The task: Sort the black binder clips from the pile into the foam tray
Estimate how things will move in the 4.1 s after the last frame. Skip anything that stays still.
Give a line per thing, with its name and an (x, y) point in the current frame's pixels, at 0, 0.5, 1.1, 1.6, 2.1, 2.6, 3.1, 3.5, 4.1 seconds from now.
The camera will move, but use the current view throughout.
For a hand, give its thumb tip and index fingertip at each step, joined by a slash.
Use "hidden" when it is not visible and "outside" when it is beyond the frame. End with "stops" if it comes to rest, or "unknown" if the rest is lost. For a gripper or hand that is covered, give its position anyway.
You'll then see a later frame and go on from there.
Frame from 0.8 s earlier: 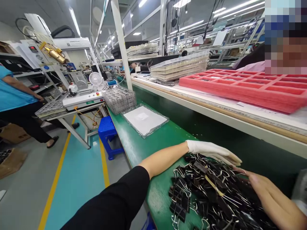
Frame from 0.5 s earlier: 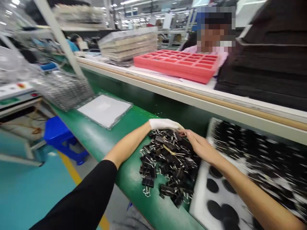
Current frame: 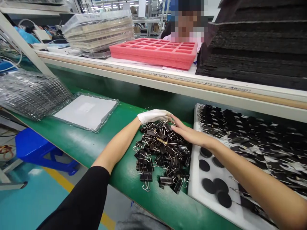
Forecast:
left hand: (169, 115)/(172, 117) (169, 113)/(172, 116) (168, 108)/(155, 109) (164, 111)/(153, 109) (165, 109)/(154, 112) (162, 103)/(153, 111) (160, 102)/(152, 109) (160, 103)/(154, 110) (163, 103)/(158, 111)
right hand: (170, 125)/(168, 115) (179, 116)/(172, 121) (177, 114)/(172, 123) (181, 115)/(173, 121) (177, 154)/(178, 134) unknown

